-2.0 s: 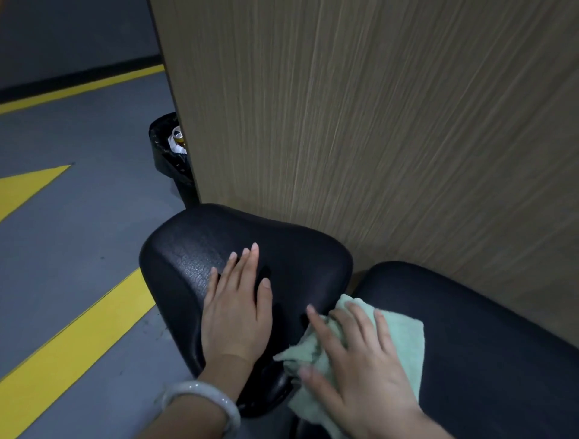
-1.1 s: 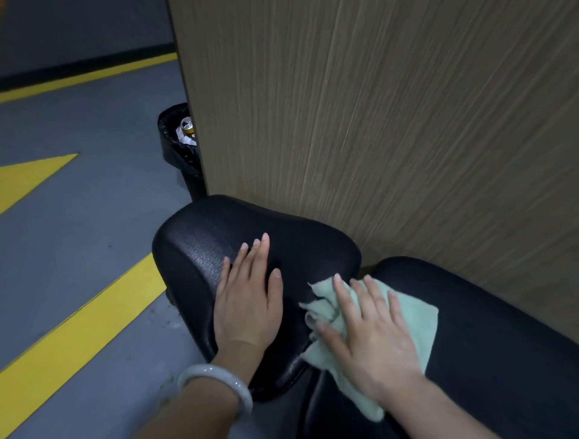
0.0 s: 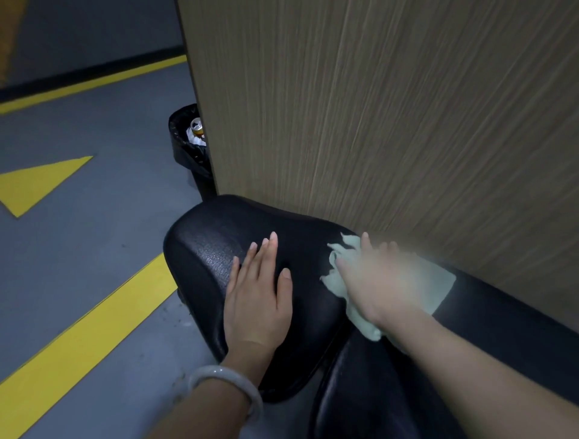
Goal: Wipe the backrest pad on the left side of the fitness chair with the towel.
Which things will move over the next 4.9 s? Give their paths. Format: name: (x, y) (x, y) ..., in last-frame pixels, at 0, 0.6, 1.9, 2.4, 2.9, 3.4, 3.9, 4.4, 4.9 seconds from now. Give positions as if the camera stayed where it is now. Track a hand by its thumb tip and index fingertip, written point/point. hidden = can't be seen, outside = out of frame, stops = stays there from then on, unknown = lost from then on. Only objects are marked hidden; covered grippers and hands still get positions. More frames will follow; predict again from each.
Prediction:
light green towel: (385, 285) (383, 290) (353, 389) (347, 387) (349, 421) (345, 433) (339, 432) (342, 421) (339, 421)
left hand: (280, 269)/(272, 232) (284, 268)/(273, 233) (366, 351)/(366, 319) (398, 368)/(370, 319) (392, 410)/(355, 352) (378, 403)/(336, 350) (363, 383)/(334, 337) (373, 371)/(341, 334) (369, 362)/(331, 333)
right hand: (342, 258)/(367, 231) (342, 265)/(368, 237) (397, 311)/(383, 270) (388, 303)/(373, 273) (393, 311)/(368, 277) (382, 314)/(365, 275) (382, 309)/(365, 276) stops

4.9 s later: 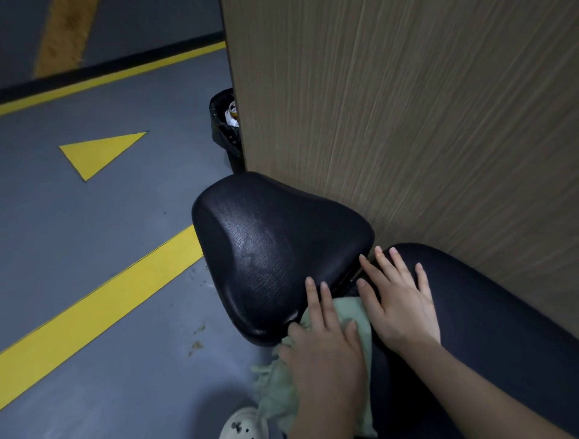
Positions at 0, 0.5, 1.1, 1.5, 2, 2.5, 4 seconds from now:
light green towel: (317, 367) (323, 356) (318, 364) (310, 377) (307, 396) (309, 395) (297, 277)
left hand: (350, 324)/(323, 298) (351, 296)/(312, 266) (346, 311)/(315, 274) (348, 331)/(326, 293) (348, 362)/(327, 319) (344, 379)/(325, 331) (321, 290)/(322, 254)
right hand: (363, 279)/(361, 252) (368, 277)/(361, 249) (371, 286)/(375, 251) (373, 295)/(381, 259) (379, 314)/(391, 279) (380, 314)/(391, 280) (378, 309)/(389, 279)

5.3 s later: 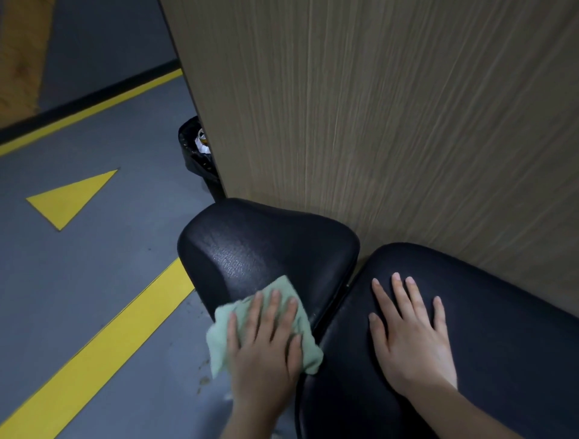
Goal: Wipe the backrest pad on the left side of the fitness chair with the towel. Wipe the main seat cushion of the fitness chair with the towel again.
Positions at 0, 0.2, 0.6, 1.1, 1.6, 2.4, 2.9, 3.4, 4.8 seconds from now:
light green towel: (264, 330) (264, 334) (279, 304) (281, 305) (269, 324) (297, 277) (294, 291) (358, 330) (406, 286)
left hand: (295, 331)/(296, 301) (291, 315)/(284, 295) (300, 262)/(278, 242) (310, 325)/(307, 288) (295, 339)/(284, 307) (333, 276)/(316, 248) (327, 303)/(325, 279) (391, 317)/(388, 303) (386, 347)/(353, 310)
right hand: (376, 316)/(381, 288) (377, 316)/(381, 288) (377, 314)/(383, 286) (376, 313)/(381, 285) (378, 313)/(381, 285) (374, 310)/(380, 281) (375, 307)/(379, 284) (425, 288)/(425, 262) (384, 295)/(359, 263)

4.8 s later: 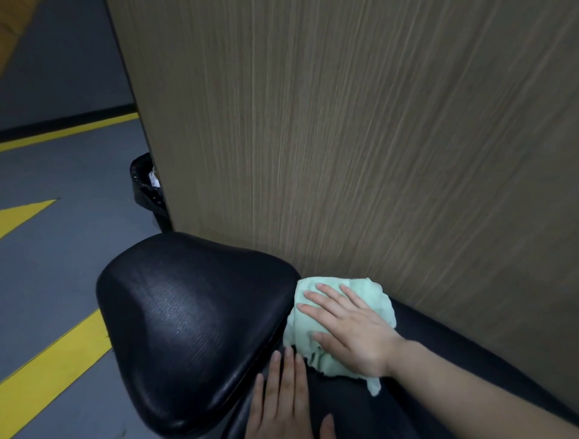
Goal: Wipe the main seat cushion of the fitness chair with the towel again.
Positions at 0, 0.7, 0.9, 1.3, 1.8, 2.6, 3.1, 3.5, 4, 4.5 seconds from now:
light green towel: (340, 324) (347, 310) (367, 319) (361, 319) (361, 315) (369, 314) (427, 336) (444, 351) (522, 407) (523, 408)
left hand: (319, 397)/(288, 353) (325, 394)/(292, 352) (322, 390)/(294, 352) (292, 365)/(298, 348) (302, 364)/(303, 351) (292, 371)/(295, 347) (321, 388)/(296, 350) (389, 359)/(368, 326) (420, 348)/(394, 298) (421, 357)/(401, 303)
right hand: (317, 334)/(296, 300) (322, 312)/(307, 282) (346, 327)/(325, 299) (331, 315)/(312, 284) (334, 321)/(306, 294) (340, 320)/(314, 284) (398, 341)/(374, 297) (406, 341)/(388, 296) (483, 383)/(461, 333) (482, 384)/(459, 334)

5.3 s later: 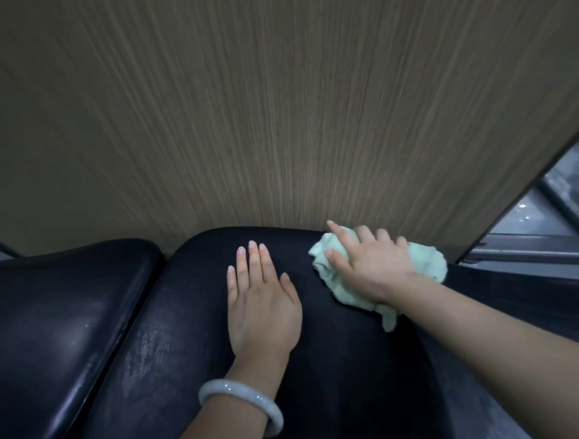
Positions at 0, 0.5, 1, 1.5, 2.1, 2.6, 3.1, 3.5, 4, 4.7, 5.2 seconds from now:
light green towel: (378, 272) (313, 258) (391, 281) (367, 265) (382, 270) (431, 289) (437, 287) (441, 286) (485, 298) (474, 299) (507, 305)
left hand: (281, 273)/(257, 235) (275, 279)/(256, 238) (287, 276)/(259, 240) (305, 299)/(276, 275) (304, 297)/(275, 271) (305, 295)/(276, 271) (313, 301)/(276, 261) (379, 300)/(324, 260) (382, 308)/(337, 282) (387, 306)/(343, 274) (392, 305)/(345, 272)
right hand: (329, 246)/(330, 216) (276, 234)/(270, 209) (343, 263)/(339, 230) (325, 239)/(329, 223) (333, 245)/(339, 218) (384, 259)/(381, 226) (389, 263)/(384, 230) (392, 255)/(390, 229) (430, 263)/(426, 240) (421, 265)/(425, 239) (456, 274)/(446, 244)

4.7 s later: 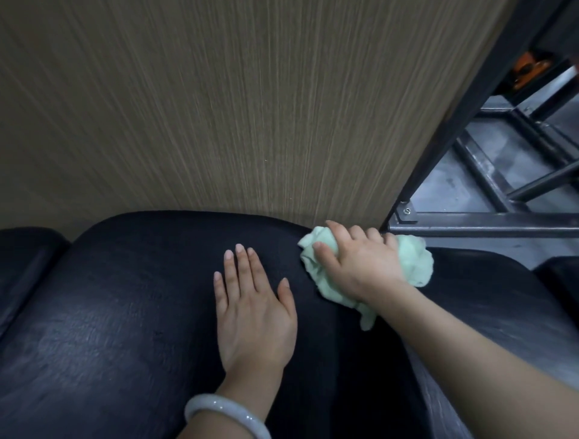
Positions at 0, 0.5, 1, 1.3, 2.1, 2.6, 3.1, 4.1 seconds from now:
light green towel: (365, 269) (389, 273) (405, 277) (350, 268) (379, 274) (369, 277) (390, 283) (425, 276)
left hand: (281, 279)/(246, 253) (283, 278)/(247, 250) (282, 277)/(248, 247) (279, 279)/(246, 255) (278, 279)/(244, 255) (279, 279)/(245, 256) (284, 279)/(247, 254) (338, 298)/(304, 267)
right hand: (319, 240)/(331, 217) (346, 247)/(349, 220) (363, 252)/(360, 222) (306, 238)/(320, 215) (334, 246)/(342, 221) (324, 251)/(332, 220) (342, 273)/(337, 229) (388, 283)/(358, 242)

